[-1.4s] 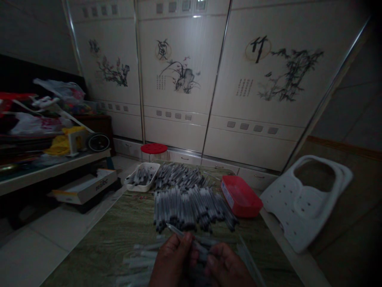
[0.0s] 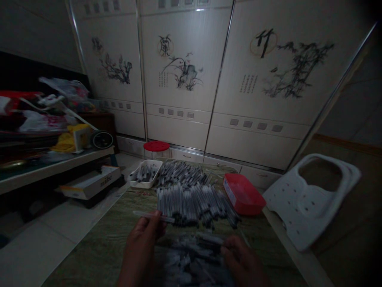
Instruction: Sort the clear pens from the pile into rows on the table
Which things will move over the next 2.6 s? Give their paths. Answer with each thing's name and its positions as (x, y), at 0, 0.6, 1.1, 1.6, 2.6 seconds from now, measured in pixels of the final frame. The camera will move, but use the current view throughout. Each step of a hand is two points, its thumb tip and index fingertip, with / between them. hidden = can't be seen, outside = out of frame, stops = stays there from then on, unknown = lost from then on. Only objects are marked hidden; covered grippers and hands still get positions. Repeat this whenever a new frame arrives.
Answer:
clear pen: (154, 216) (193, 237) (200, 253) hidden hidden
left hand: (159, 213)/(162, 216) (194, 231)/(194, 228) (172, 216)/(170, 223) (168, 216)/(167, 224) (150, 211)/(152, 222)
right hand: (223, 248)/(224, 256) (214, 258)/(212, 259) (223, 270)/(220, 266) (212, 270)/(206, 269) (206, 247)/(201, 246)

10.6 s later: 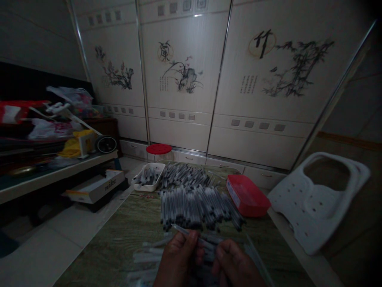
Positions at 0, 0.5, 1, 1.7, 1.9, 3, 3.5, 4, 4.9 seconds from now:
clear pen: (196, 238) (196, 238) (196, 238) (196, 239) (195, 237) (146, 219) (164, 220) (205, 245) hidden
left hand: (196, 232)/(198, 239) (197, 232)/(199, 241) (198, 231)/(199, 241) (198, 230)/(198, 241) (197, 230)/(197, 241) (155, 213)/(156, 216) (168, 217)/(169, 217) (209, 243)/(205, 232) (153, 215)/(153, 215)

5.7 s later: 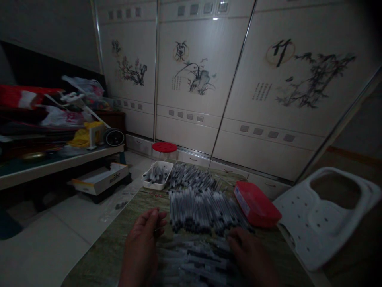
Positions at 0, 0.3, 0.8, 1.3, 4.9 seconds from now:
left hand: (159, 211)/(158, 213) (150, 210)/(150, 211) (142, 210)/(143, 211) (140, 210)/(142, 211) (214, 233)/(213, 241)
right hand: (231, 239)/(229, 244) (218, 221)/(217, 226) (192, 224)/(197, 219) (197, 218)/(198, 220) (233, 264)/(231, 270)

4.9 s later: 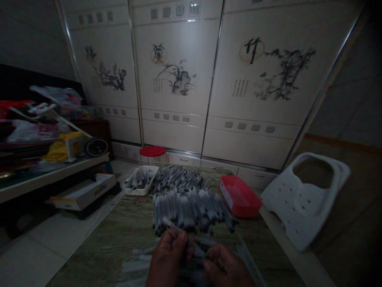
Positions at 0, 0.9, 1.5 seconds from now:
clear pen: (186, 239) (179, 236) (170, 229)
left hand: (186, 231)/(187, 240) (180, 228)/(180, 239) (171, 225)/(170, 232)
right hand: (204, 260)/(206, 266) (228, 267)/(225, 269) (220, 270)/(216, 274)

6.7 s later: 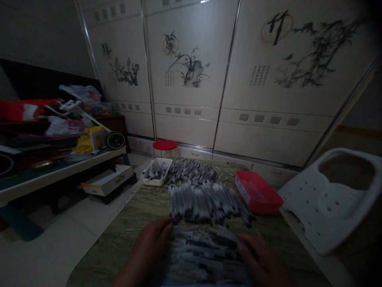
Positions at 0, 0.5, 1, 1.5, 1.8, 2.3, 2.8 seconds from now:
loose pile of clear pens: (200, 257) (199, 255) (199, 256) (200, 254) (211, 254) (207, 249) (207, 249)
left hand: (173, 225)/(174, 220) (175, 226)/(177, 221) (188, 235)/(189, 226) (185, 233)/(188, 227) (184, 230)/(187, 225) (176, 225)/(179, 220) (166, 223)/(171, 219)
right hand: (240, 245)/(234, 240) (236, 250)/(226, 241) (220, 257)/(212, 244) (221, 252)/(213, 240) (250, 232)/(242, 225) (270, 236)/(264, 232) (235, 227)/(233, 232)

